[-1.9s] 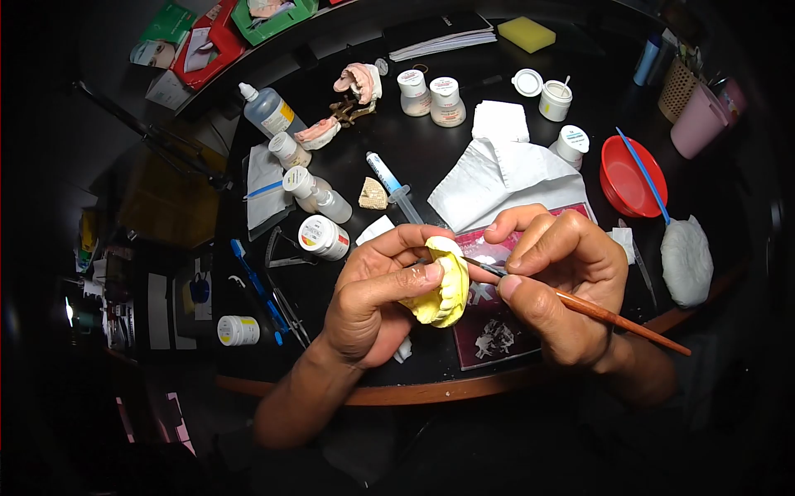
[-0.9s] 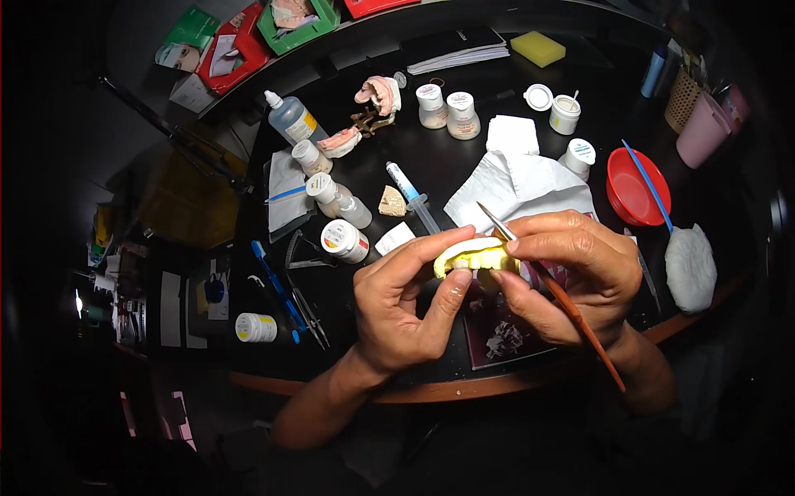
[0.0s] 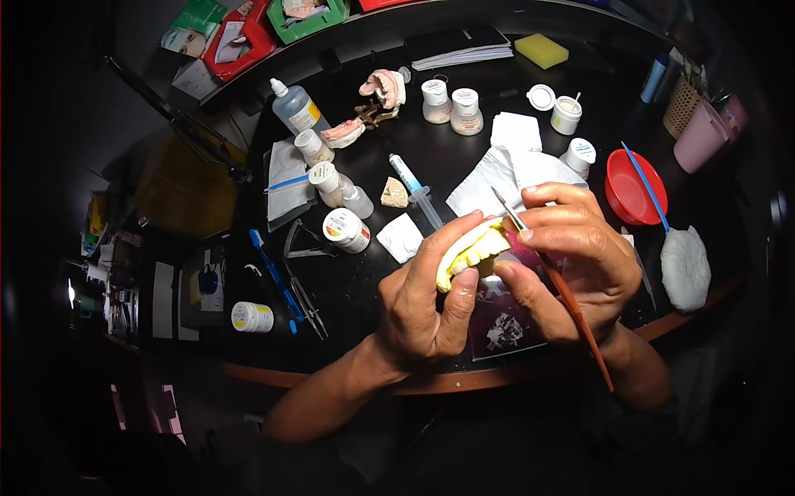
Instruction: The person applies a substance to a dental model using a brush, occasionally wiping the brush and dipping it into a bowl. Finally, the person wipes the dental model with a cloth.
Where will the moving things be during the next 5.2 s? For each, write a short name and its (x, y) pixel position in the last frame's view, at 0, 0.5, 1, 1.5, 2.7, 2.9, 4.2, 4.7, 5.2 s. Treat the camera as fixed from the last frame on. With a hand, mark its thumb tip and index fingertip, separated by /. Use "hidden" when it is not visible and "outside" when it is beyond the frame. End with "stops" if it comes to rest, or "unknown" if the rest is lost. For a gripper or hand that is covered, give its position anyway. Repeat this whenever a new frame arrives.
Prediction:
wooden-handled fine brush: (559, 285) (553, 349) stops
left hand: (474, 272)/(469, 214) (480, 273)/(460, 209) stops
right hand: (507, 265)/(525, 239) (501, 314)/(517, 307) (493, 318)/(510, 308) (493, 318)/(510, 308) (494, 325)/(508, 315) (494, 324)/(507, 316) (496, 321)/(504, 314) (494, 324)/(507, 316) (495, 319)/(511, 313)

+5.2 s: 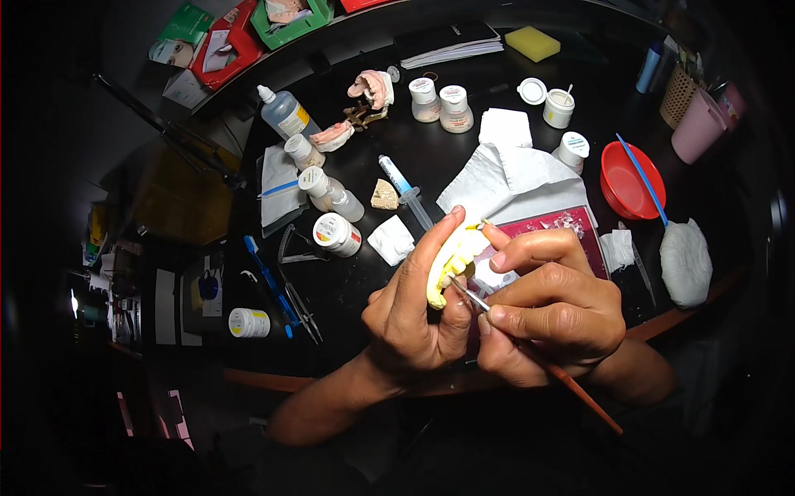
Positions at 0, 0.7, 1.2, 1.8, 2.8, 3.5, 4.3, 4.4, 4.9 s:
yellow dental model: (452, 258) (444, 255) (451, 260) (452, 261) (452, 260) (451, 259) (445, 252) (422, 234) (381, 219)
wooden-handled fine brush: (538, 357) (556, 372) (539, 360) (534, 357) (534, 357) (533, 358) (559, 348) (603, 311) (539, 343)
left hand: (467, 281)/(442, 215) (450, 275)/(434, 215) (461, 281)/(443, 214) (466, 284)/(445, 214) (468, 283)/(445, 213) (466, 281)/(445, 213) (454, 268)/(439, 208) (429, 246)/(412, 194) (377, 237)/(371, 184)
right hand: (480, 325)/(495, 319) (492, 321)/(510, 326) (486, 326)/(499, 322) (480, 326)/(491, 320) (480, 325)/(488, 318) (478, 329)/(487, 320) (507, 311)/(521, 309) (548, 282)/(563, 284) (496, 319)/(503, 318)

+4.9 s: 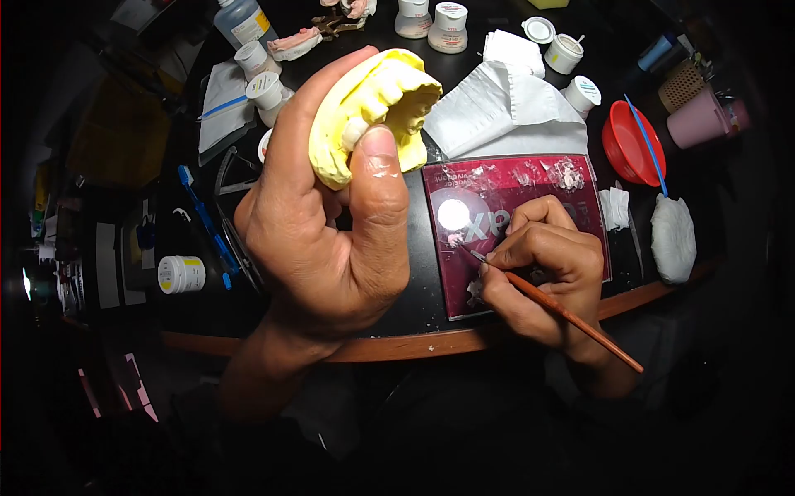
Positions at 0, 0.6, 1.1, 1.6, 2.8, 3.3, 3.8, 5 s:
yellow dental model: (373, 109) (379, 116) (450, 152) (474, 171) stops
wooden-handled fine brush: (548, 303) (544, 301) (626, 332) (562, 333) stops
left hand: (367, 131)/(360, 61) (376, 143)/(366, 64) (462, 180)/(449, 95) (481, 205)/(476, 118) (482, 201)/(475, 116) (485, 204)/(479, 118) (489, 212)/(479, 117) (486, 206)/(476, 118)
right hand: (495, 270)/(505, 269) (489, 272)/(493, 267) (557, 291)/(596, 252) (496, 279)/(512, 267) (485, 296)/(501, 270) (489, 304)/(507, 275) (488, 304)/(505, 275) (491, 312)/(506, 276)

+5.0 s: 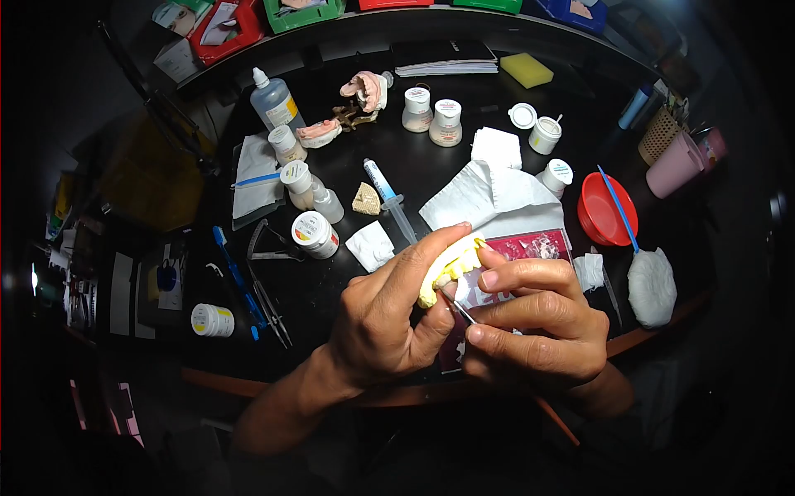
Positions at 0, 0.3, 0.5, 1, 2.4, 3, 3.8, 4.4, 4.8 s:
right hand: (462, 356)/(468, 331) (462, 357)/(469, 332) (470, 340)/(473, 326) (475, 334)/(479, 324) (478, 338)/(484, 335) (467, 349)/(478, 335) (466, 352)/(477, 334) (465, 351)/(476, 333) (482, 337)/(489, 334)

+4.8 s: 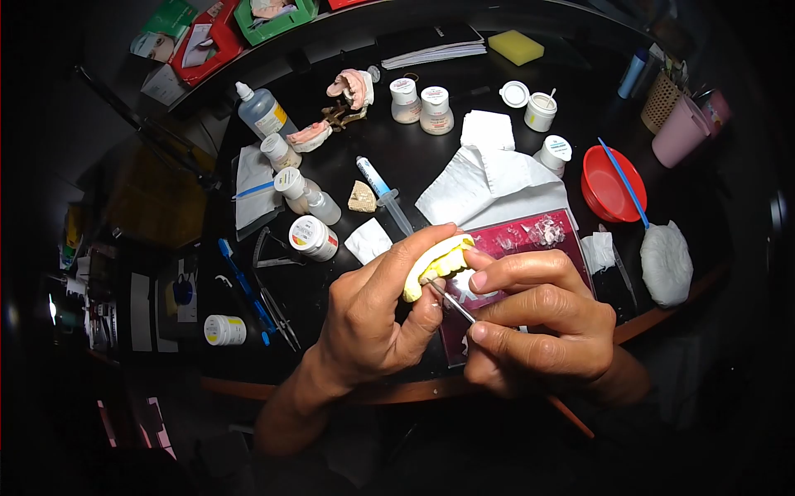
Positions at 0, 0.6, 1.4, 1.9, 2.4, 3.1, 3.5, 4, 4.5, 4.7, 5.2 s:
yellow dental model: (437, 262) (445, 269) (464, 279) (463, 274) (473, 295) (467, 308) (462, 311) stops
wooden-handled fine brush: (511, 360) (657, 190) (722, 296) (546, 380) (564, 315) (566, 311) (560, 311) (563, 329) (560, 312) (555, 314) (553, 322)
left hand: (445, 285)/(444, 223) (433, 266)/(451, 241) (457, 285)/(478, 257) (456, 287)/(474, 260) (465, 308)/(487, 278) (459, 316)/(477, 291) (454, 315)/(475, 292) (455, 311)/(476, 282) (453, 318)/(475, 292) stops
right hand: (474, 333)/(478, 331) (627, 188)/(626, 185) (709, 273)/(711, 267) (504, 366)/(497, 358) (521, 319)/(516, 301) (522, 311)/(521, 299) (513, 309)/(518, 303) (519, 328)/(517, 323) (520, 305)/(515, 304) (510, 313)/(512, 309) (512, 317)/(509, 313)

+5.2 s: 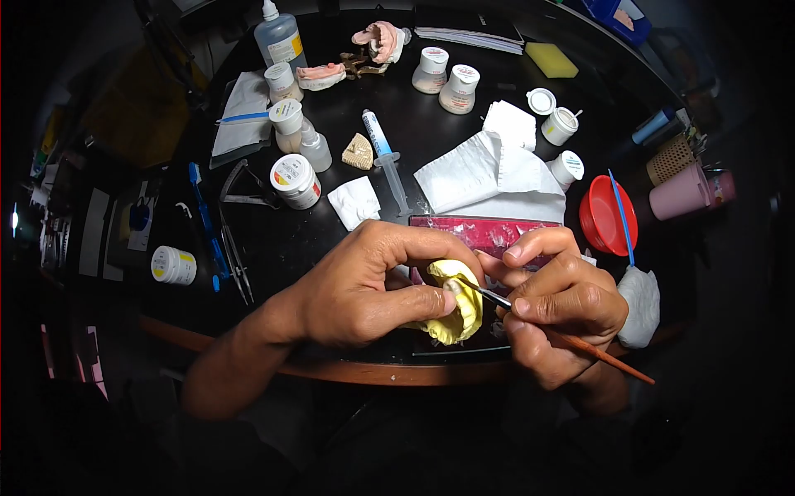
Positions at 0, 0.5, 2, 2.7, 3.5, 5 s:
wooden-handled fine brush: (555, 332) (559, 326) (558, 350) (554, 357) (554, 359) (566, 361)
right hand: (510, 318)/(515, 314) (511, 314)/(521, 311) (509, 325)/(519, 326) (505, 331)/(508, 332) (502, 340)/(518, 339) (523, 337)/(537, 335)

